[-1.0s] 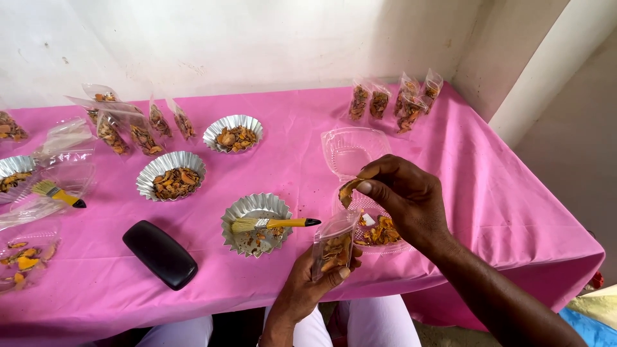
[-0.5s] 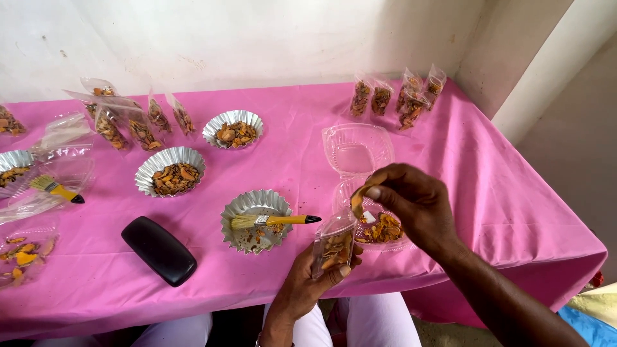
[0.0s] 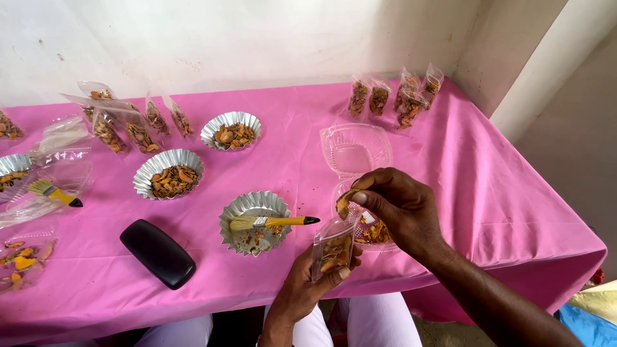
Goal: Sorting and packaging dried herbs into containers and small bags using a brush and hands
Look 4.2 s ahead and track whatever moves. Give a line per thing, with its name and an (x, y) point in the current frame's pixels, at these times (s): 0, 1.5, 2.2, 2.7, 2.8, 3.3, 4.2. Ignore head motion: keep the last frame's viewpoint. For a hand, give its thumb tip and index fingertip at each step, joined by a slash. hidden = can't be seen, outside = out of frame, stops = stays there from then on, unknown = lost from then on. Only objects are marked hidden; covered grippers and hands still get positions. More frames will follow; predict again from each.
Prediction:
small clear bag of dried herbs: (334, 249) (331, 254) (336, 261) (309, 248) (306, 249) (318, 245) (322, 249)
curved brown dried herb slice: (344, 202) (334, 242) hidden hidden hidden hidden hidden
small yellow dried herb piece: hidden hidden hidden hidden hidden (383, 209) (324, 226)
left hand: (349, 267)/(355, 246) (341, 269)/(349, 238) (320, 257)/(361, 255) (294, 257)/(327, 240) (294, 257)/(326, 238) (303, 252)/(335, 238) (308, 254)/(336, 227)
right hand: (356, 197)/(356, 190) (349, 234)/(332, 234) (345, 236)/(331, 242) (380, 221)/(368, 205) (385, 226)/(367, 208) (383, 202)/(381, 203) (330, 219)/(324, 219)

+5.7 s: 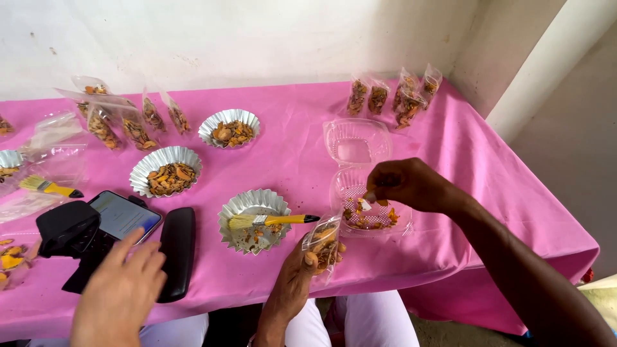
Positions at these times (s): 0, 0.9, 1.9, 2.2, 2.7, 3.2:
small clear bag of dried herbs: (323, 247) (335, 248) (372, 184) (373, 162) (362, 162) (357, 152)
thin orange dried herb slice: (381, 200) (339, 194) hidden hidden hidden hidden
left hand: (310, 256)/(335, 238) (316, 243)/(359, 254) (363, 174)/(385, 174) (366, 160)/(382, 142) (349, 147)/(376, 127) (344, 138)/(378, 135)
right hand: (368, 198)/(371, 196) (345, 199)/(341, 189) (389, 154)/(373, 155) (380, 141)/(377, 133) (363, 147)/(362, 138) (366, 138)/(364, 134)

